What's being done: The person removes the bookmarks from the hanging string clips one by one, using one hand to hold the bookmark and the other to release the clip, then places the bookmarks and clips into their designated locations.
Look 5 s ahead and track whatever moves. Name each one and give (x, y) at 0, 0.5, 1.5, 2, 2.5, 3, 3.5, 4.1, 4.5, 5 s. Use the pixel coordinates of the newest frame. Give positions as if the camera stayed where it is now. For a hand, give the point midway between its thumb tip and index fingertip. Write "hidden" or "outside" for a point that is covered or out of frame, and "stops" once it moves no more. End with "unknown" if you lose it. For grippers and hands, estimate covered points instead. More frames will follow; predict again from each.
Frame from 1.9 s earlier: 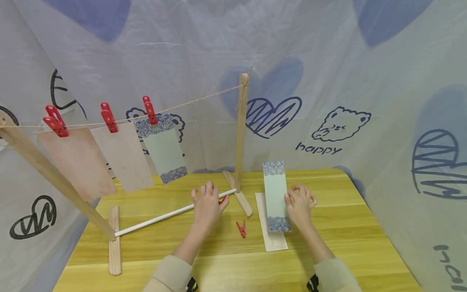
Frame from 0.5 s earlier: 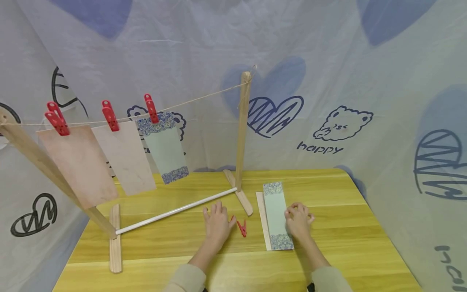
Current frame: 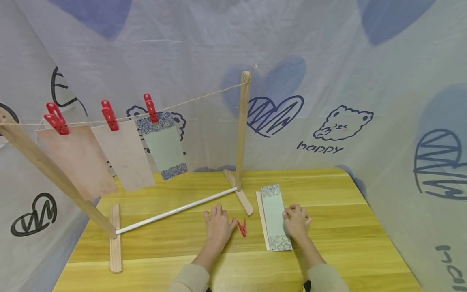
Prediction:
left hand: (229, 216) (230, 217) (230, 219) (229, 218) (229, 219) (228, 217) (228, 216) (226, 215) (224, 210) (224, 197)
right hand: (279, 209) (278, 208) (277, 211) (277, 211) (277, 211) (276, 211) (276, 210) (277, 209) (276, 204) (272, 195)

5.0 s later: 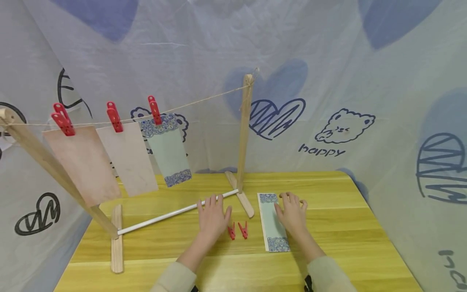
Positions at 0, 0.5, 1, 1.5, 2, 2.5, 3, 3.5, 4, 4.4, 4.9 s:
left hand: (225, 198) (219, 183) (207, 167) (197, 152) (183, 136) (170, 122) (158, 108) (152, 98) (157, 98) stops
right hand: (274, 197) (266, 191) (258, 183) (254, 173) (245, 168) (237, 161) (227, 158) (215, 157) (207, 154) (199, 153) (189, 154)

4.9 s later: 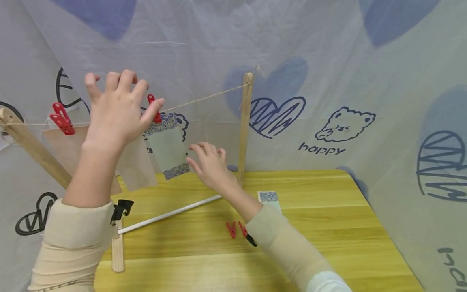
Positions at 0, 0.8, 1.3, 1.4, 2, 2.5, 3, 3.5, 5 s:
pale green bookmark with blue patterned ends: (168, 148) (167, 151) (167, 152) (168, 152) (169, 151) (170, 147) (173, 149) (178, 149) (219, 150)
red clothespin: (154, 108) (155, 112) (154, 114) (154, 114) (154, 113) (155, 105) (155, 107) (154, 104) (175, 124)
left hand: (157, 97) (156, 101) (157, 102) (158, 101) (157, 103) (157, 98) (157, 99) (156, 96) (179, 121)
right hand: (189, 153) (184, 155) (185, 160) (185, 160) (186, 159) (187, 157) (190, 157) (195, 156) (229, 160)

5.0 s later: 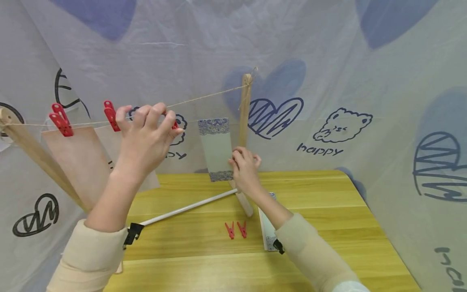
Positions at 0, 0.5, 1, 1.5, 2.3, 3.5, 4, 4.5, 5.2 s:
pale green bookmark with blue patterned ends: (217, 151) (230, 153) (241, 155) (253, 161) (265, 173) (273, 193) (275, 202) (276, 211) (276, 219)
red clothespin: (175, 125) (182, 140) (188, 150) (194, 159) (200, 183) hidden hidden hidden hidden
left hand: (178, 122) (186, 136) (191, 146) (197, 157) (202, 181) (211, 198) (215, 205) (216, 210) (217, 214)
right hand: (228, 160) (240, 163) (249, 166) (258, 171) (270, 181) (278, 197) (280, 204) (281, 211) (281, 218)

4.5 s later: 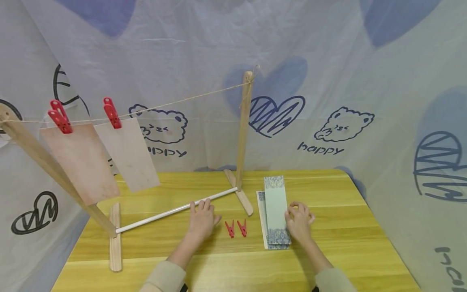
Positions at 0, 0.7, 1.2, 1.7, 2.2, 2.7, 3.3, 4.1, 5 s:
pale green bookmark with blue patterned ends: (277, 210) (276, 218) (277, 220) (275, 221) stops
left hand: (217, 208) (217, 213) (218, 214) (218, 214) (218, 215) stops
right hand: (282, 210) (282, 217) stops

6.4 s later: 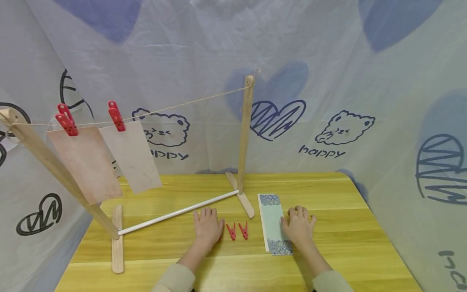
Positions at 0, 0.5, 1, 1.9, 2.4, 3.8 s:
left hand: (218, 210) (218, 202) (213, 193) (200, 179) (193, 170) (142, 140)
right hand: (281, 211) (279, 205) (274, 201) (262, 190) (251, 182) (220, 171)

